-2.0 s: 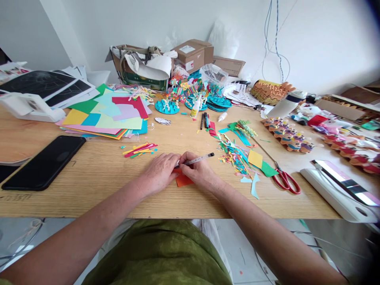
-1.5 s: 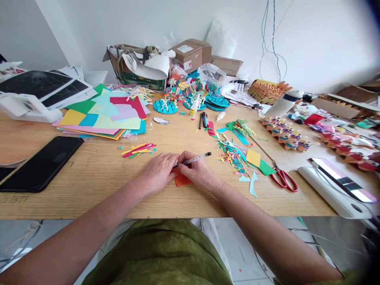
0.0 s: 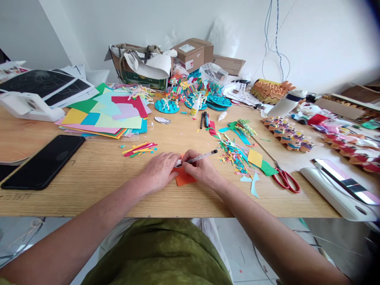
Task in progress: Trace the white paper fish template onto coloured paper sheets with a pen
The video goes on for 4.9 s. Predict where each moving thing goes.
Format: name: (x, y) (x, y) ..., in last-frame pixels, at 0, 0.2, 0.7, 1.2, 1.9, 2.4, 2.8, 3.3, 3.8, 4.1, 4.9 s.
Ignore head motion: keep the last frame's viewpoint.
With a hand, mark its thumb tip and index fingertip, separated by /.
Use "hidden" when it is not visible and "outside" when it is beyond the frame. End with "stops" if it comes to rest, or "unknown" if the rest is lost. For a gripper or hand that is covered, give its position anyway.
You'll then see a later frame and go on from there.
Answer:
clear pen with black end: (198, 158) (196, 158) (194, 159) (193, 160) (213, 165) (200, 167) (214, 165) (195, 165) (194, 165) (192, 166) (188, 168)
left hand: (176, 171)/(180, 164) (176, 170)/(181, 164) (176, 170)/(179, 165) (175, 170)/(179, 164) (174, 172)/(181, 157) (175, 164)/(179, 168) (172, 161)/(178, 167) (173, 161)/(174, 167) (171, 161)/(173, 166) stops
right hand: (186, 165)/(184, 165) (183, 166)/(181, 165) (182, 165)/(180, 165) (181, 166)/(180, 165) (196, 162)/(192, 162) (187, 161)/(182, 162) (195, 161)/(189, 163) (182, 167)/(179, 167) (181, 167)/(178, 167) (180, 167)/(176, 168) (173, 166)/(171, 167)

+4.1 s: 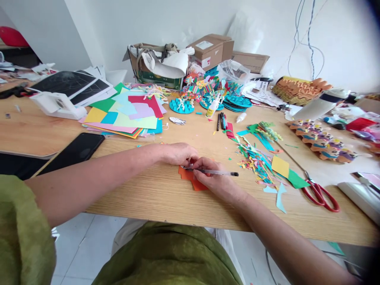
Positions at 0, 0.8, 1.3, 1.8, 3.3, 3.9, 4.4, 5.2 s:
clear pen with black end: (211, 172) (206, 173) (209, 172) (222, 170) (208, 168) (206, 170) (205, 170) (237, 176)
right hand: (197, 172)/(193, 172) (190, 170)/(187, 171) (194, 172)/(191, 173) (204, 170)/(201, 170) (191, 169)/(188, 170) (190, 169)/(187, 170) (189, 169)/(186, 169) (208, 167)/(204, 167)

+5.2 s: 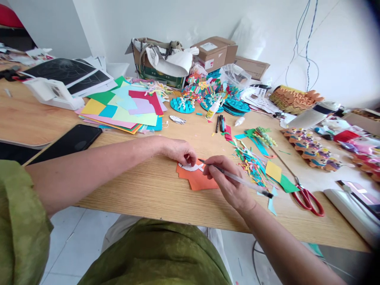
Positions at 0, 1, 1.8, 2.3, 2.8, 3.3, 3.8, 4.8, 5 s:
clear pen with black end: (234, 177) (218, 176) (203, 150) (200, 151) (199, 152) (199, 153) (235, 153) (211, 173) (209, 173)
left hand: (186, 166)/(191, 169) (197, 181)/(194, 173) (202, 189)/(196, 169) (202, 194)/(196, 171) (202, 194)/(196, 173) (201, 194)/(196, 174) (196, 190)/(197, 175) (185, 166)/(187, 165) (185, 166)/(186, 165)
right hand: (207, 167)/(203, 166) (204, 166)/(198, 167) (191, 157)/(191, 157) (186, 161)/(185, 160) (185, 162)/(184, 162) (185, 162)/(183, 162) (212, 151)/(207, 150) (203, 168)/(197, 159) (203, 168)/(197, 158)

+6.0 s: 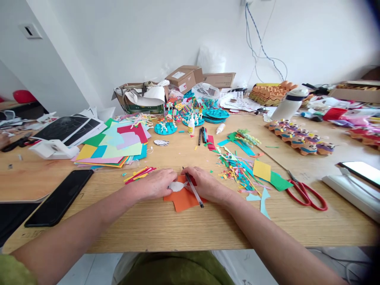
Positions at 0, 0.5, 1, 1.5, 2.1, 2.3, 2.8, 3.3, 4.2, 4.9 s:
clear pen with black end: (194, 188) (194, 190) (207, 173) (210, 172) (204, 223) (205, 228) (215, 236) (216, 232) (216, 233) (219, 231)
white paper fish template: (178, 186) (177, 187) (179, 147) stops
left hand: (171, 189)/(173, 188) (170, 190)/(175, 186) (177, 146)/(178, 144) (174, 162)/(175, 164) (167, 207)/(173, 180) (166, 189)/(170, 176) (169, 179)/(171, 182) (168, 175)/(169, 179) (165, 178)/(165, 182) (178, 160)/(175, 161)
right hand: (187, 185)/(182, 177) (189, 186)/(181, 176) (197, 165)/(195, 160) (199, 163)/(197, 160) (192, 211)/(187, 209) (192, 215)/(186, 209) (197, 218)/(194, 220) (200, 214)/(194, 212) (201, 215)/(194, 212) (204, 214)/(196, 209)

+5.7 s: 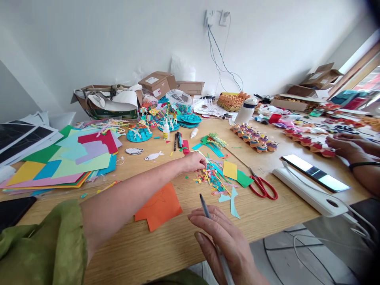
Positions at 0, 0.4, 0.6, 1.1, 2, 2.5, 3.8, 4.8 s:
clear pen with black end: (217, 244) (219, 243) (212, 235) (189, 223) (204, 222) (222, 219) (194, 209) hidden
orange paper sheet: (159, 207) (159, 207) (159, 207) (157, 205) (172, 202) (175, 205) (171, 202) (179, 200)
left hand: (203, 169)/(205, 170) (203, 167)/(206, 166) (181, 172)/(182, 171) (131, 218)/(143, 202) (142, 200)/(150, 202) (142, 222)/(158, 219) (152, 232)/(164, 213) (159, 235)/(169, 218)
right hand: (200, 232)/(190, 224) (202, 225)/(193, 218) (197, 218)/(189, 209) (179, 216)/(176, 216) (198, 213)/(188, 212) (206, 205)/(198, 201) (175, 202)/(170, 201) unknown

